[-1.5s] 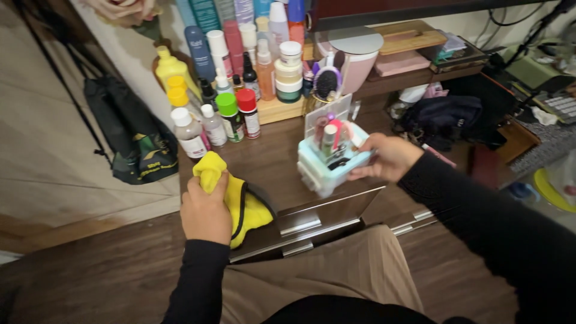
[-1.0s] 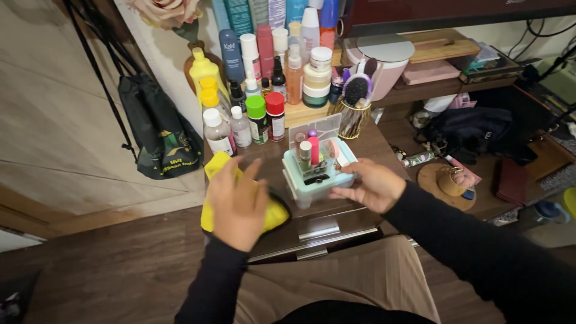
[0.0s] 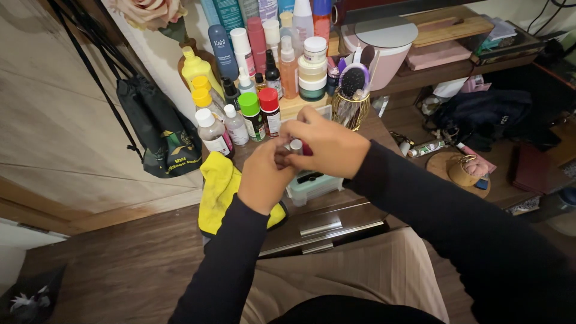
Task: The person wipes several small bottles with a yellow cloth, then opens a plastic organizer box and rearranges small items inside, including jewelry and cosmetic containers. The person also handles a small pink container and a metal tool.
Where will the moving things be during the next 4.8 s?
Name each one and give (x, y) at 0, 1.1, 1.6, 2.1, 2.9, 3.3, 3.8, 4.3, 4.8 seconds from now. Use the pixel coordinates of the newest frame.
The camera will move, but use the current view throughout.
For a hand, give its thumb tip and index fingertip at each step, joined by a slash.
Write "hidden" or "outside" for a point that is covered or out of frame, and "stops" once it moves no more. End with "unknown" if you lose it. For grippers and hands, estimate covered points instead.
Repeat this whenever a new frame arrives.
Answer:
light blue organizer lid with clear flap: (315, 178) (315, 178) (315, 178) (315, 178) (315, 178) (315, 178) (316, 160) (328, 162) (327, 163)
clear holder with lipsticks: (297, 151) (301, 150) (298, 154) (294, 160) (284, 159) (249, 151) (252, 150) (269, 152) (270, 149)
clear organizer tray with colorful clips: (317, 191) (317, 191) (317, 191) (317, 191) (317, 191) (317, 191) (319, 186) (331, 186) (331, 185)
clear organizer tray with jewelry and battery: (317, 197) (317, 197) (317, 197) (317, 197) (317, 197) (317, 197) (320, 193) (331, 194) (330, 194)
left hand: (300, 165)/(288, 147) (318, 169)/(290, 141) (312, 179)/(286, 148) (310, 186)/(285, 150) (305, 178)/(276, 146) (273, 168)/(240, 141) (267, 163)/(238, 150) (273, 170)/(251, 156) (278, 166)/(264, 155)
right hand: (287, 162)/(285, 138) (288, 137)/(286, 132) (285, 136)/(282, 133) (287, 140)/(282, 136) (269, 153)/(256, 127) (341, 125)/(342, 116) (345, 152)/(344, 141) (359, 154)/(358, 143) (361, 153)/(357, 147)

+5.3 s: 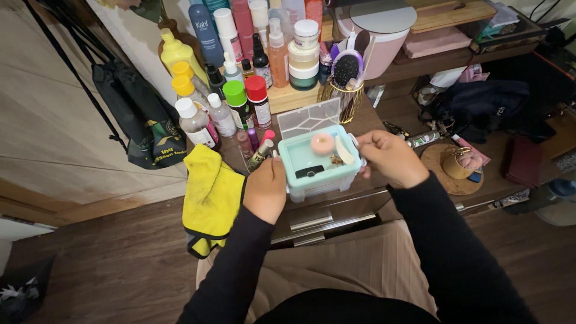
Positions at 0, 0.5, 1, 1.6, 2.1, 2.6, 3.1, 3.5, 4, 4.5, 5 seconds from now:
light blue organizer lid with clear flap: (319, 157) (318, 157) (318, 154) (354, 135) (414, 145) (395, 156) (385, 152) (381, 155) (378, 155) (378, 148) (378, 148)
clear organizer tray with colorful clips: (320, 183) (321, 166) stops
red strawberry keychain: hidden hidden hidden hidden (324, 158) (320, 125) (254, 146) (308, 107) (310, 112) (312, 117) (312, 117)
left hand: (278, 159)/(281, 177) (270, 166)/(266, 159) (279, 159)/(276, 148) (305, 138)/(307, 123) (333, 174)/(317, 149) (323, 139)/(319, 124) (260, 157)/(249, 138) (315, 115)/(300, 110) (325, 136)/(305, 126) (286, 151)/(273, 157) (287, 167)/(281, 176)
right hand: (360, 150)/(355, 143) (361, 152)/(354, 145) (349, 143)/(350, 141) (383, 129)/(380, 128) (441, 147)/(441, 152) (419, 154)/(416, 154) (407, 151)/(403, 149) (404, 151)/(402, 148) (400, 148)/(402, 144) (415, 144)/(421, 137) (348, 154)/(352, 156)

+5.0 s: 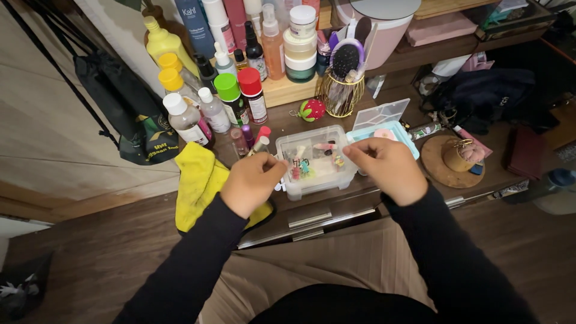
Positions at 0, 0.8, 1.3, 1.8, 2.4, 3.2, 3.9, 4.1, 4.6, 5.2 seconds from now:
clear organizer tray with colorful clips: (313, 160) (306, 164) (304, 166) (306, 167) (304, 168) (304, 167) (303, 168) (304, 167) (302, 167) (304, 151)
left hand: (285, 163)/(278, 173) (263, 189)/(267, 183) (272, 178)/(266, 172) (271, 175)/(268, 174) (268, 175)/(267, 176) (268, 178)/(259, 169) (257, 171)/(262, 168) (258, 177)/(259, 168) (251, 165)/(261, 165) (267, 156)/(269, 152)
right hand: (349, 150)/(353, 151) (342, 158)/(344, 159) (364, 160)/(358, 171) (354, 179)/(344, 170) (347, 174)/(341, 168) (341, 168)/(335, 152) (339, 164)/(333, 155) (343, 165)/(335, 155) (355, 143)/(344, 148) (344, 147)/(336, 150)

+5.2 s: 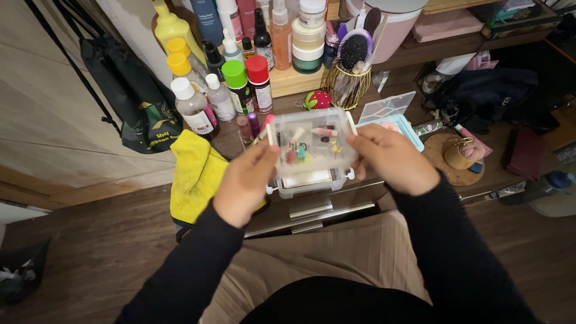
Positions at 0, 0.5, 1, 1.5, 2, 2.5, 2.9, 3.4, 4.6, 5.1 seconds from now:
clear organizer tray with colorful clips: (311, 142) (281, 140) (252, 149) (215, 166) (209, 177) (216, 181) stops
small white packet with pink edge: (308, 179) (308, 179) (308, 179) (303, 160) (312, 130) (304, 149) (294, 134) (297, 128) (310, 182) (309, 178)
left hand: (276, 145)/(277, 143) (240, 150)/(244, 137) (211, 155)/(223, 152) (175, 172)/(187, 168) (172, 185)/(183, 178) (182, 189)/(187, 181) stops
right hand: (351, 139)/(342, 143) (334, 133)/(321, 137) (318, 150)/(309, 144) (317, 162)/(315, 153) (331, 131)/(325, 125) (320, 146)/(310, 140) (310, 131)/(306, 130) (319, 128)/(308, 120) (317, 178)/(310, 161) (316, 168)/(314, 154)

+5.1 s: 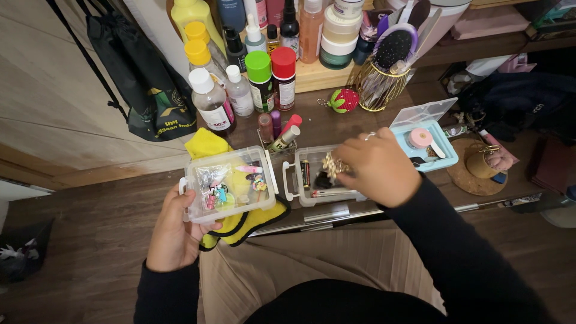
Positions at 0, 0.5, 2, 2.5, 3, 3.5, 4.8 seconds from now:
gold leaf brooch: (333, 166) (357, 129) (349, 146) (349, 150) (357, 150) (384, 140) (420, 152)
left hand: (193, 192)/(200, 182) (192, 192)/(199, 180) (198, 190)/(202, 180) (200, 195)/(178, 179) stops
right hand: (339, 174)/(339, 159) (355, 149)/(359, 130) (354, 149)/(341, 132) (350, 145)/(342, 140) (357, 142)/(350, 140) (391, 129)/(370, 120) (430, 146)/(401, 139)

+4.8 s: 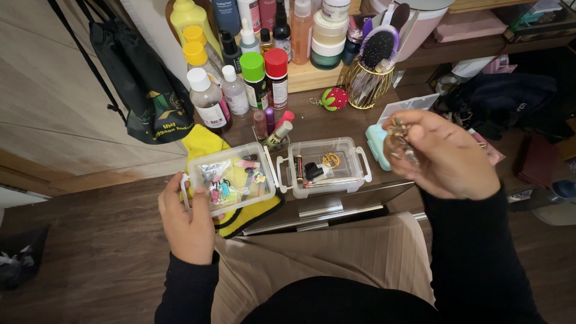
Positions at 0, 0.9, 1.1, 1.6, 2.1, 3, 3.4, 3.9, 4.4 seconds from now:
clear organizer tray with colorful clips: (230, 178) (231, 178) (231, 178) (230, 178) (231, 178) (233, 180) (229, 179) (331, 122) (333, 121)
gold leaf brooch: (400, 140) (370, 158) (372, 157) (364, 153) (343, 151) (328, 166) stops
left hand: (196, 191)/(179, 175) (196, 191)/(178, 175) (196, 191)/(179, 175) (196, 191)/(178, 175) (196, 191)/(179, 175) (205, 190)/(184, 174) (198, 191)/(189, 178) (290, 120)/(294, 125) (309, 108)/(302, 112)
right hand: (409, 134)/(383, 130) (379, 150)/(391, 164) (387, 150)/(393, 161) (377, 164)/(375, 141) (353, 157)/(351, 147) (358, 157)/(344, 156) (414, 154)/(407, 153) (461, 170)/(456, 167) (453, 171)/(450, 158)

